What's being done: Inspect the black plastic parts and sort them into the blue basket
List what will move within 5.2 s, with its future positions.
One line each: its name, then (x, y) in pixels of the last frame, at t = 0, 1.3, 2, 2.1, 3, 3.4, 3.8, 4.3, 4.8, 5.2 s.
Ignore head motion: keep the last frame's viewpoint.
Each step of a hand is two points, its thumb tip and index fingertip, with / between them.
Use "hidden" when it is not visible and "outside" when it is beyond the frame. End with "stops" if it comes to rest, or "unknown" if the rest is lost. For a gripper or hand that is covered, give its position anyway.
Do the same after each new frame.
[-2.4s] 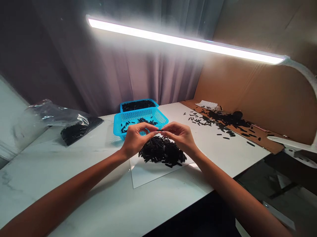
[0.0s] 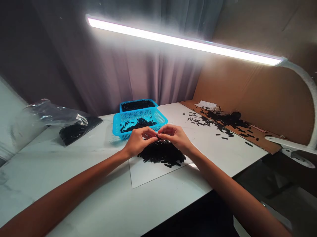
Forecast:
small black plastic part: (158, 136) (157, 133) (157, 130) (158, 130) (157, 133) (157, 134) (158, 130) (158, 130) (159, 130) (165, 123)
left hand: (159, 138)/(158, 137) (157, 132)/(155, 133) (158, 132)/(155, 131) (157, 132)/(155, 132) (161, 137)/(159, 135) (161, 136)/(159, 137) (157, 131)/(155, 132) stops
right hand: (158, 136)/(159, 134) (158, 134)/(158, 134) (160, 133)/(160, 131) (159, 133)/(159, 131) (156, 133)/(157, 130) (156, 132)/(158, 131) (161, 132)/(160, 130) (161, 132)/(161, 131) (162, 130)/(162, 134) (169, 122)/(166, 127)

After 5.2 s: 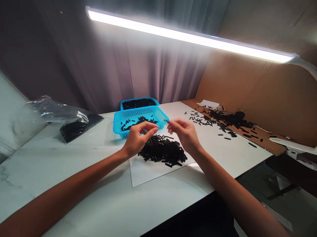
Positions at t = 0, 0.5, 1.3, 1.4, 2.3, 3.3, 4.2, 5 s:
left hand: (158, 129)/(158, 129) (159, 131)/(158, 133) (160, 135)/(160, 134) (160, 134)/(160, 133) (159, 131)/(159, 130) (159, 131)/(158, 134) (156, 127)/(155, 129) (158, 136)/(159, 135)
right hand: (171, 120)/(168, 125) (166, 139)/(165, 137) (160, 135)/(162, 133) (161, 134)/(161, 133) (163, 134)/(165, 131) (165, 132)/(165, 134) (163, 132)/(162, 129) (160, 134)/(159, 135)

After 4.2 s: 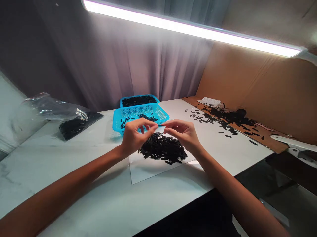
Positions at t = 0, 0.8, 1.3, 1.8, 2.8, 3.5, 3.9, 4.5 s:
small black plastic part: hidden (159, 131) (159, 129) (159, 127) (173, 75) (157, 65) (173, 58) (166, 67)
left hand: (156, 125)/(155, 126) (158, 133)/(159, 133) (160, 130)/(158, 129) (159, 126)/(159, 125) (167, 79)/(169, 76) (155, 64)/(154, 75) (171, 51)/(169, 65) (163, 70)/(165, 66)
right hand: (163, 129)/(162, 127) (160, 132)/(159, 132) (161, 131)/(160, 130) (162, 129)/(162, 130) (177, 78)/(174, 75) (159, 59)/(157, 65) (174, 59)/(172, 61) (169, 68)/(168, 69)

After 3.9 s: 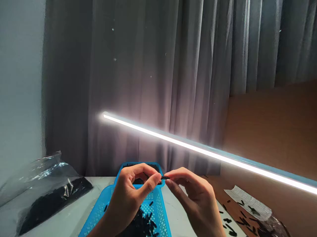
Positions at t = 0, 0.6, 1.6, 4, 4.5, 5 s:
left hand: (161, 173)/(160, 184) (158, 175)/(159, 173) (158, 173)/(160, 179) unknown
right hand: (166, 180)/(164, 180) (165, 175)/(164, 176) (166, 170)/(167, 182) unknown

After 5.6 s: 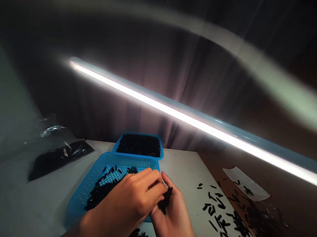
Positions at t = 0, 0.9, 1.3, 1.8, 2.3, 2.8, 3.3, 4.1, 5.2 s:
handful of black plastic parts: (165, 199) (166, 188) (161, 191) (172, 170) (180, 166) (184, 171) (185, 172) (183, 172) (172, 176)
small black plastic part: hidden hidden hidden (153, 161) (158, 157) (161, 161) (161, 162) (160, 164) hidden
left hand: (159, 189)/(166, 192) (157, 178)/(163, 178) (152, 167)/(162, 166) (149, 161)/(153, 146) (154, 156)/(156, 157) (155, 161)/(156, 162) (156, 162)/(157, 164) (154, 161)/(161, 163) (155, 161)/(160, 155)
right hand: (163, 173)/(164, 178) (163, 169)/(163, 169) (158, 168)/(155, 170) (153, 161)/(151, 166) (162, 156)/(156, 157) (164, 161)/(161, 157) (164, 163)/(161, 161) (165, 158)/(159, 168) (164, 150)/(160, 171)

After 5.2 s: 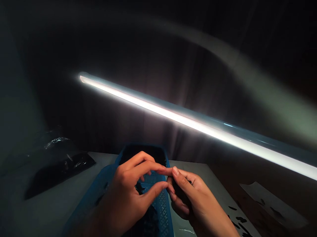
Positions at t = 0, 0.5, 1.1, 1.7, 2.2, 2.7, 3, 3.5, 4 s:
handful of black plastic parts: (182, 194) (180, 205) (185, 186) (188, 188) (184, 186) (174, 191) (185, 189) (186, 189) (188, 190)
left hand: (161, 176)/(167, 168) (165, 178)/(172, 183) (158, 169)/(162, 169) (159, 170)/(163, 170) (151, 159)/(153, 161) (167, 183)/(172, 187) (159, 168)/(161, 172) (163, 174)/(165, 171) (164, 175)/(167, 172)
right hand: (171, 161)/(168, 188) (167, 172)/(169, 202) (171, 171)/(167, 170) (173, 172)/(169, 178) (169, 169)/(167, 180) (166, 185)/(159, 176) (169, 175)/(165, 169) (171, 177)/(165, 175) (172, 176)/(166, 177)

